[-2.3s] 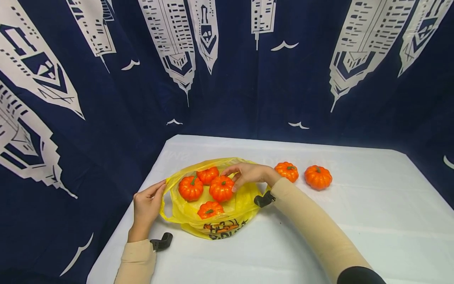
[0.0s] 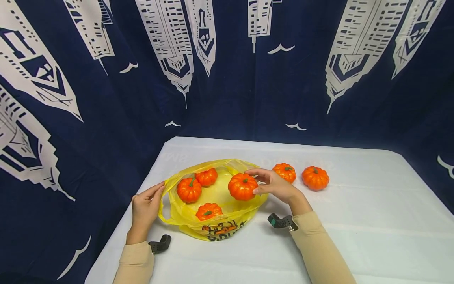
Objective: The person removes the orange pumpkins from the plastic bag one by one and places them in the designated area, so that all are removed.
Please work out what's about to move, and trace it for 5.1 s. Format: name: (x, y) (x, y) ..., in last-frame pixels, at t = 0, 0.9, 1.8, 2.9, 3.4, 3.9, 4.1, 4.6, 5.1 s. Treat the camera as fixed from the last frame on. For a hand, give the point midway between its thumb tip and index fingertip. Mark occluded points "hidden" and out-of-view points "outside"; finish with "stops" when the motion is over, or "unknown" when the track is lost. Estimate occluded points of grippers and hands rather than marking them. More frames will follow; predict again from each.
small orange pumpkin: (243, 187) (253, 184) (266, 179) (288, 171) (298, 168) (312, 164) (318, 164) (328, 163) (335, 168)
right hand: (252, 182) (264, 180) (278, 175) (299, 168) (310, 165) (325, 161) (331, 160) (341, 160) (349, 166)

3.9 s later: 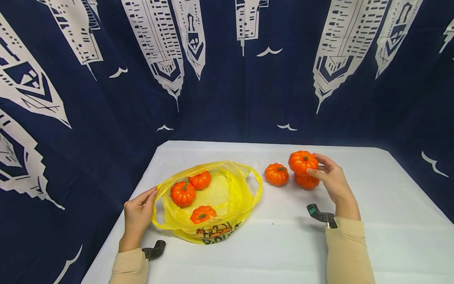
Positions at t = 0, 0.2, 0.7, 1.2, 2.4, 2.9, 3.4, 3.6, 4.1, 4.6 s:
small orange pumpkin: (303, 163) (309, 162) (318, 162) (325, 166) (340, 175) stops
right hand: (314, 160) (320, 159) (330, 159) (338, 164) (353, 174) (352, 176) (352, 177) (352, 177) (353, 177) (356, 176)

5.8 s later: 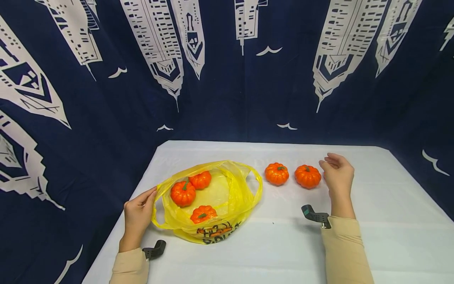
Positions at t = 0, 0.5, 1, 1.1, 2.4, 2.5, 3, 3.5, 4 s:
right hand: (331, 156) (310, 155) (284, 159) (281, 160) (234, 172) (231, 173) (228, 183) (220, 191) (215, 194)

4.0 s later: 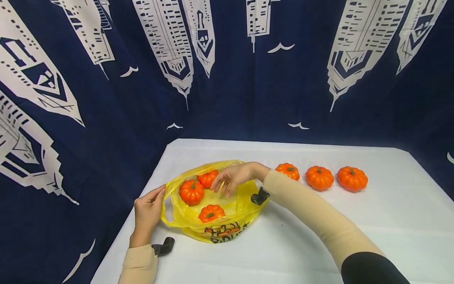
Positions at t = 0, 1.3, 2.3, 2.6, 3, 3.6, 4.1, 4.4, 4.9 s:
small orange pumpkin: (211, 215) (211, 215) (211, 213) (211, 213) (212, 212) (213, 212) (213, 211) (214, 206) (216, 200)
right hand: (224, 194) (216, 209) (215, 212) (216, 210) (216, 209) (218, 209) (218, 205) (219, 199) (223, 191)

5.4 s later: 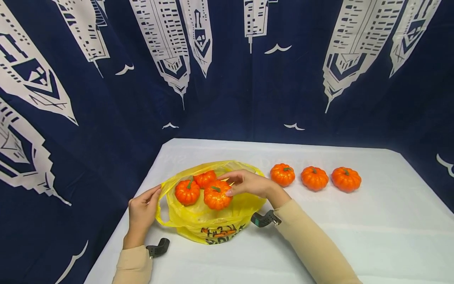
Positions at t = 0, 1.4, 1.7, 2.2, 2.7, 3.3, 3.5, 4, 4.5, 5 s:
small orange pumpkin: (218, 195) (245, 192) (252, 191) (266, 191) (279, 189) (284, 196) (285, 197) (288, 201) stops
right hand: (226, 187) (255, 185) (263, 184) (276, 185) (289, 184) (295, 190) (296, 191) (297, 195) stops

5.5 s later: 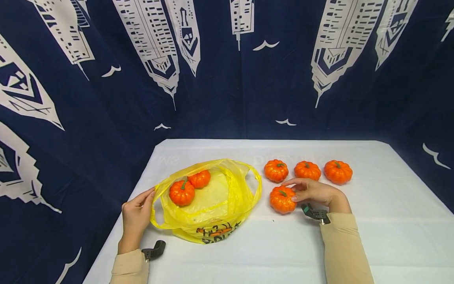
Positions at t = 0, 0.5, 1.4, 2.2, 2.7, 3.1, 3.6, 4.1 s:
right hand: (291, 193) (292, 192) (290, 183) (257, 186) (238, 183) (223, 183) (208, 180) (199, 181)

